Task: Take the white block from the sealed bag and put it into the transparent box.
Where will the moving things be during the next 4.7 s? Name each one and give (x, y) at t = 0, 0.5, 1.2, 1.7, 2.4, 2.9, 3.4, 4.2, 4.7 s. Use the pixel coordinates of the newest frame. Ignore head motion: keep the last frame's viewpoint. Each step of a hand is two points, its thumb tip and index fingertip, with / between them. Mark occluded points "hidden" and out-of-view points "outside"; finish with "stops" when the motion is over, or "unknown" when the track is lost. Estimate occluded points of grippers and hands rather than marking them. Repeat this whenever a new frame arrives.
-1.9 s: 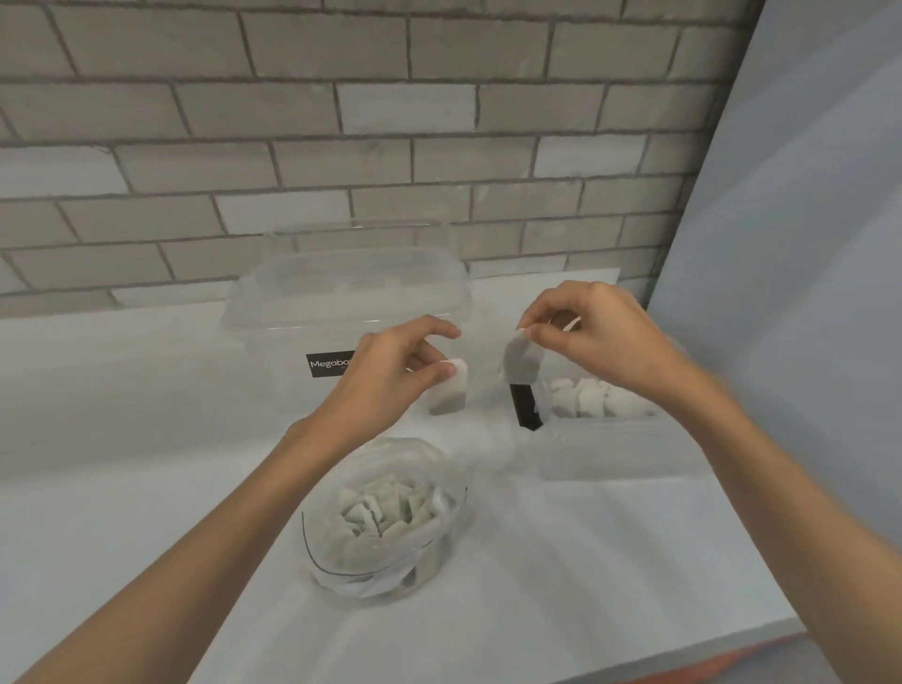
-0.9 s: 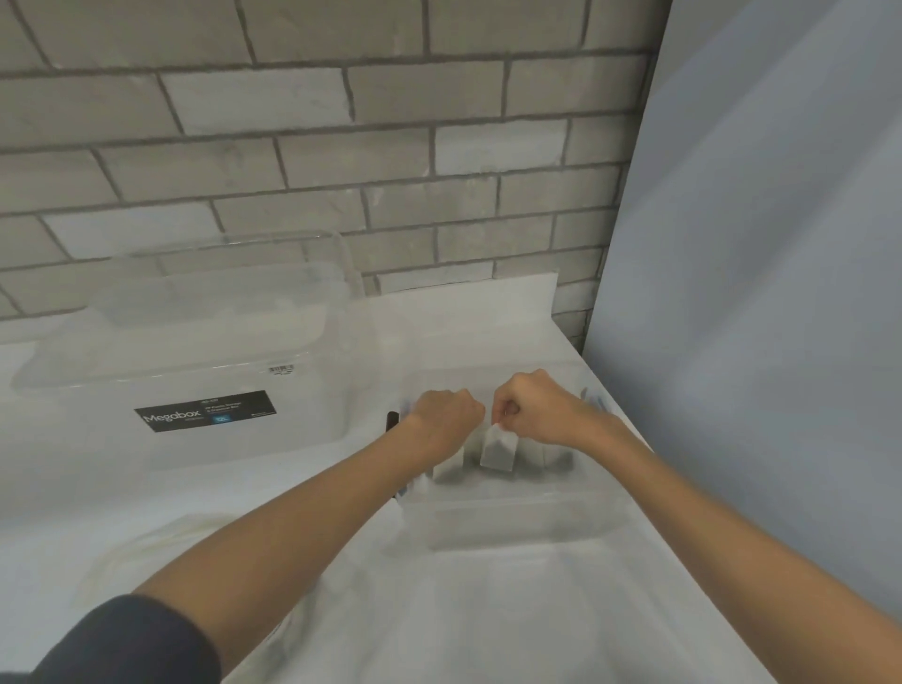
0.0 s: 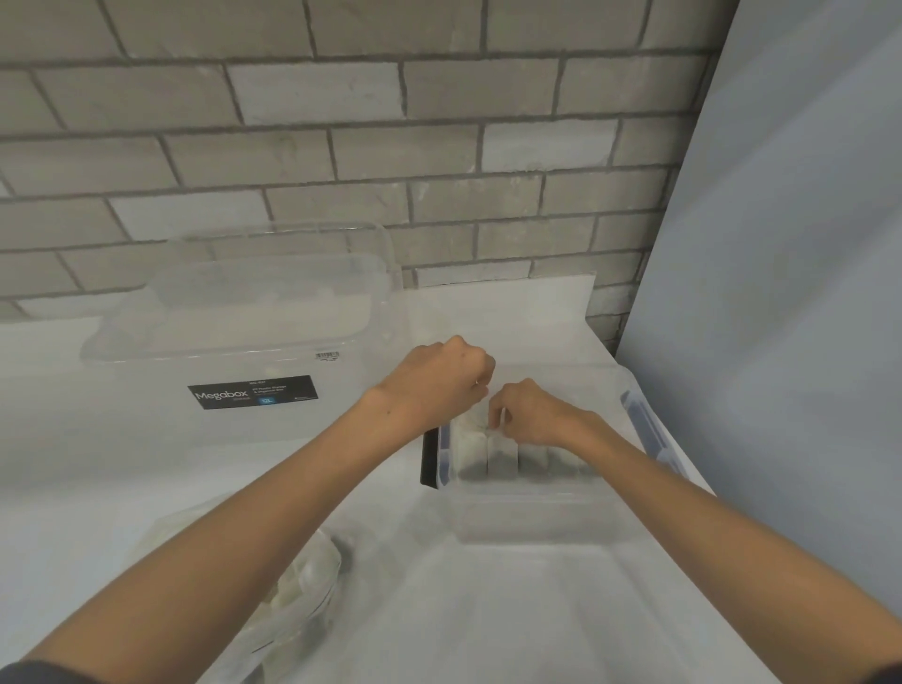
small white sachet: (502, 453) (484, 461) hidden hidden hidden hidden hidden hidden hidden
small white sachet: hidden hidden hidden (241, 573) (191, 573) (178, 568) (224, 518) (463, 391) (488, 467)
small white sachet: hidden hidden hidden hidden hidden (247, 544) (255, 454) (509, 382) (551, 427)
left hand: (481, 375)/(480, 377) (403, 397)/(408, 400) (203, 574)/(220, 583) (200, 560)/(210, 564) (195, 543)/(193, 547) (173, 533)/(180, 527) (227, 482)/(234, 472) (473, 364)/(480, 344) (491, 429)/(500, 435)
right hand: (513, 419)/(496, 430) (458, 361)/(445, 366) (265, 578)/(237, 588) (256, 543)/(252, 541) (286, 551)/(262, 561) (281, 518)/(267, 528) (272, 489)/(267, 480) (523, 354)/(514, 344) (570, 397)/(554, 398)

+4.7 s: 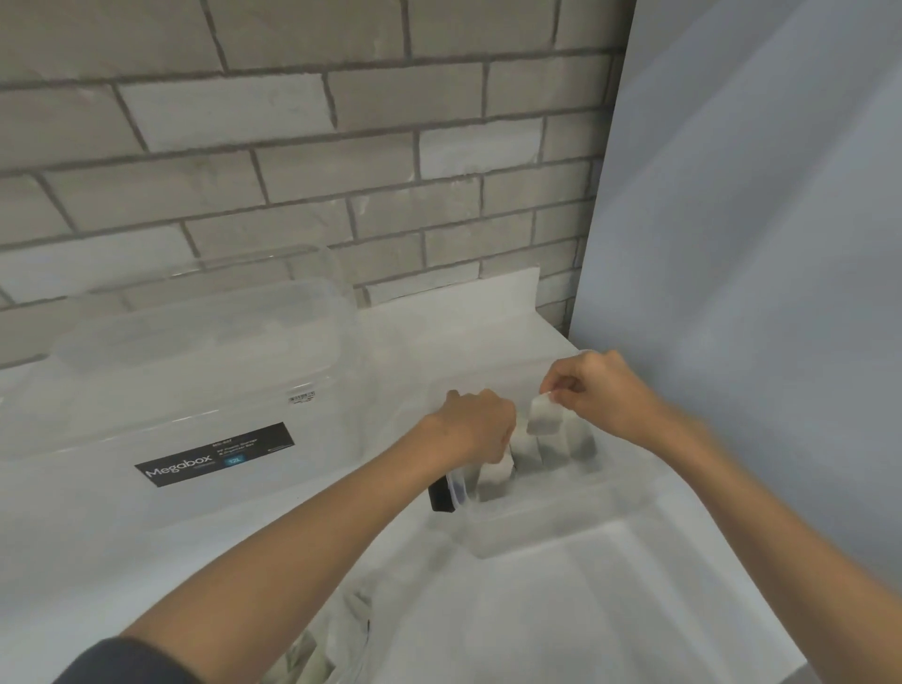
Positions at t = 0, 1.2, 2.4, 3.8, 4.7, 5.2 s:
small white sachet: (493, 477) (474, 473) hidden hidden hidden hidden
small white sachet: (547, 423) (511, 470) hidden hidden hidden hidden
small white sachet: hidden hidden hidden (123, 676) outside (111, 672)
left hand: (489, 438)/(497, 441) (482, 391)/(477, 385) (298, 502)/(300, 506) (124, 646)/(113, 646) (112, 653)/(113, 655) (118, 616)/(119, 619)
right hand: (560, 391)/(544, 394) (517, 442)/(506, 451) (305, 475)/(290, 484) (219, 622)/(197, 632) outside (278, 568)/(255, 587)

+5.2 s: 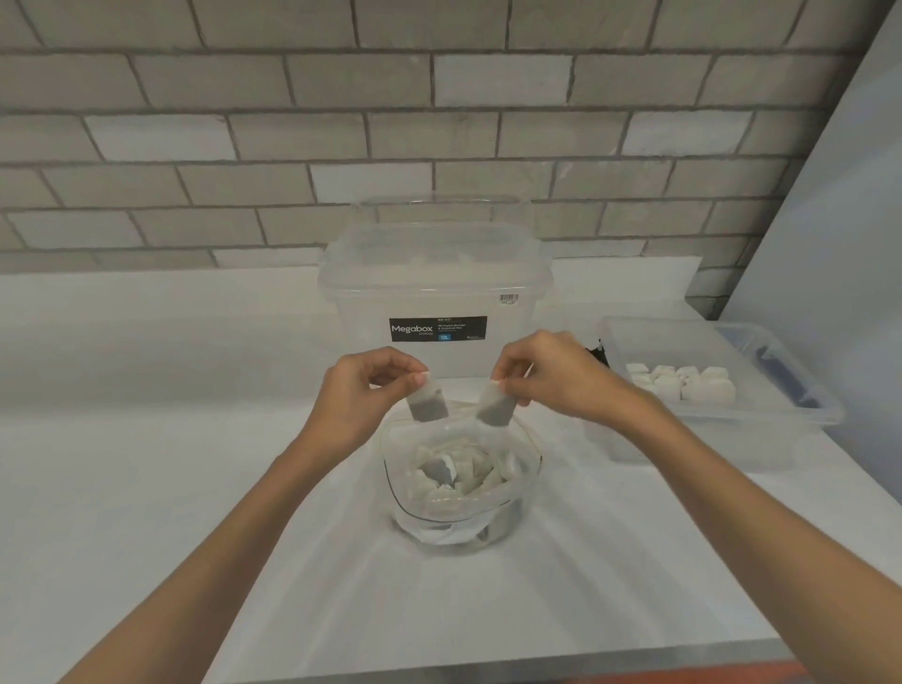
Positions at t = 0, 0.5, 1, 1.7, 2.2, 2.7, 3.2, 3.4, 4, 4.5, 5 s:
small white sachet: (426, 399) (622, 324) (690, 397) (669, 399) (675, 398) hidden hidden hidden hidden hidden hidden
small white sachet: (496, 403) (691, 302) (754, 354) (707, 398) (705, 398) hidden hidden hidden hidden hidden hidden
small white sachet: hidden hidden hidden hidden hidden hidden (438, 474) (440, 469) (425, 420) (420, 428) (408, 437)
left hand: (423, 376)/(425, 377) (624, 305)/(627, 306) (685, 377)/(690, 384) (660, 366)/(660, 365) (665, 340)/(670, 335) (480, 364)/(486, 366) (410, 450)/(425, 451) (426, 460)/(438, 450) (432, 428)/(428, 423) (423, 407)/(424, 408) (413, 419)/(413, 421)
right hand: (510, 384)/(497, 389) (700, 282)/(682, 286) (759, 338)/(739, 346) (704, 378)/(690, 381) (701, 350)/(682, 355) (515, 363)/(506, 373) (450, 459)/(440, 455) (446, 449)/(438, 454) (449, 421)/(446, 421) (447, 439)/(440, 439) (473, 445)/(465, 451)

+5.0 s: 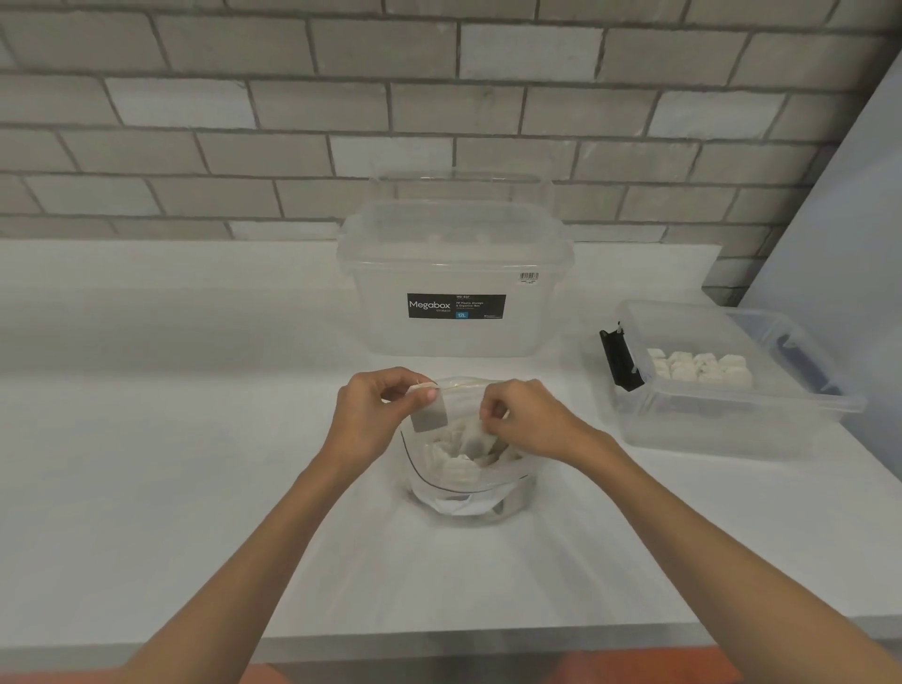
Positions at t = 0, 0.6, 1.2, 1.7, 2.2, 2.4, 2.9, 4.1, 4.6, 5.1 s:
small white sachet: (428, 408) (476, 390) (500, 371) (573, 343) (667, 307) (689, 324) (696, 333) (754, 389) hidden hidden
small white sachet: (479, 441) (495, 348) (525, 350) (602, 314) (744, 318) (766, 368) (749, 390) hidden hidden hidden
left hand: (434, 390)/(434, 392) (471, 371)/(473, 366) (505, 358)/(502, 352) (583, 321)/(576, 318) (667, 294)/(677, 287) (688, 308)/(694, 307) (695, 319)/(703, 320) (754, 367)/(748, 361) (606, 350)/(610, 351) (473, 429)/(481, 427)
right hand: (492, 420)/(484, 426) (499, 373)/(491, 370) (507, 376)/(495, 379) (605, 291)/(601, 293) (757, 291)/(747, 297) (786, 336)/(768, 348) (770, 356)/(741, 351) (842, 330)/(823, 335) (653, 331)/(639, 337) (509, 393)/(493, 400)

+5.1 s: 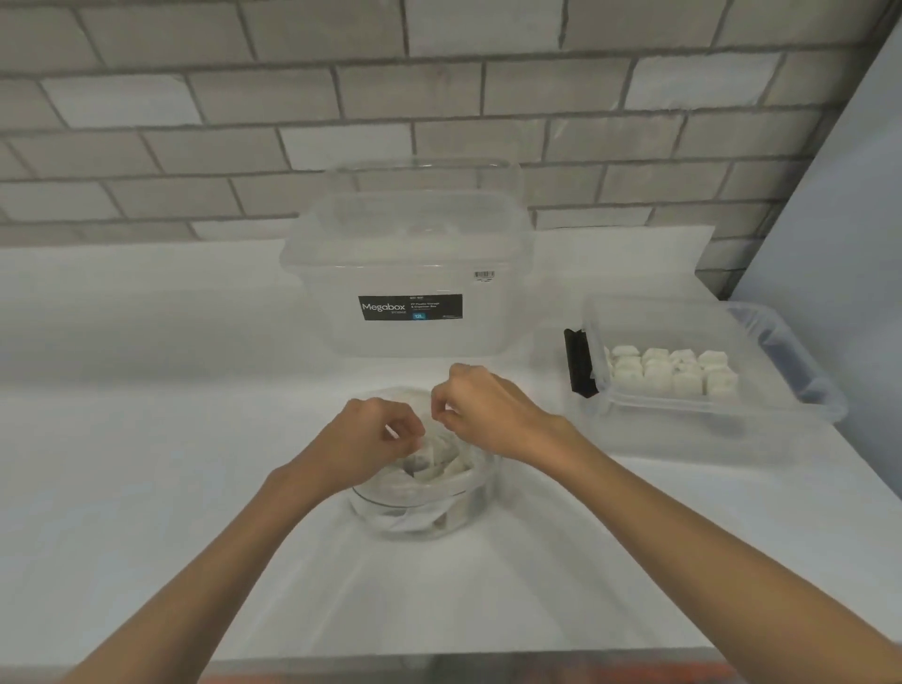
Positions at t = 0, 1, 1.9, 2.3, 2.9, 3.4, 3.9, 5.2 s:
small white sachet: hidden (404, 410) (360, 418) (355, 432) (396, 426) (413, 369) (604, 306) (656, 393)
small white sachet: hidden hidden hidden hidden (416, 375) (441, 348) (639, 277) (706, 392)
left hand: (416, 442)/(423, 441) (396, 436)/(391, 434) (360, 388)/(361, 394) (351, 398)/(356, 394) (402, 396)/(402, 398) (427, 347)/(430, 351) (612, 278)/(617, 279) (656, 374)/(645, 356)
right hand: (451, 405)/(438, 411) (413, 422)/(414, 418) (435, 423)/(410, 421) (425, 458)/(422, 452) (416, 404)/(422, 394) (452, 319)/(440, 308) (647, 244)/(638, 248) (709, 363)/(697, 369)

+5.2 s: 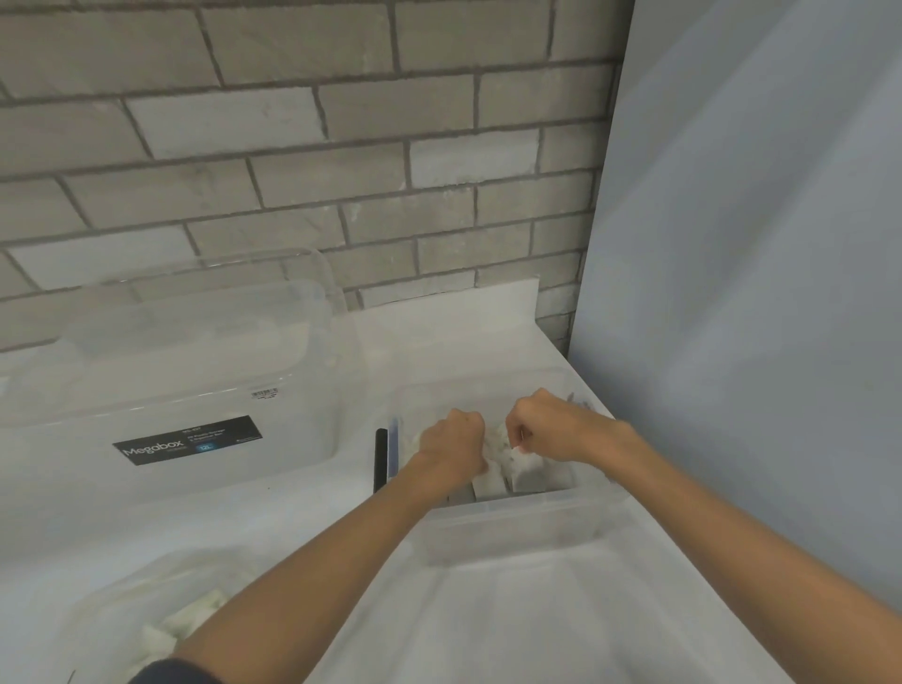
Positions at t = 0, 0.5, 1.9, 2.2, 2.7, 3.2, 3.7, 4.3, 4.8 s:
small white sachet: hidden hidden (188, 670) (145, 609) (73, 632) (38, 658) (37, 677) (133, 595) (349, 433)
small white sachet: hidden hidden hidden hidden hidden hidden (162, 632) (119, 545) (402, 385)
left hand: (481, 458)/(472, 436) (475, 434)/(474, 427) (112, 674)/(131, 661) (97, 641)/(102, 633) (49, 615)/(55, 613) (27, 624)/(50, 612) (0, 645)/(18, 656) (129, 556)/(132, 564) (338, 405)/(347, 377)
right hand: (525, 438)/(516, 447) (527, 443)/(515, 453) (212, 627)/(196, 638) (193, 584)/(181, 594) (115, 642)/(113, 633) (191, 679)/outside (174, 613)/(170, 613) (119, 510)/(113, 501) (418, 352)/(400, 353)

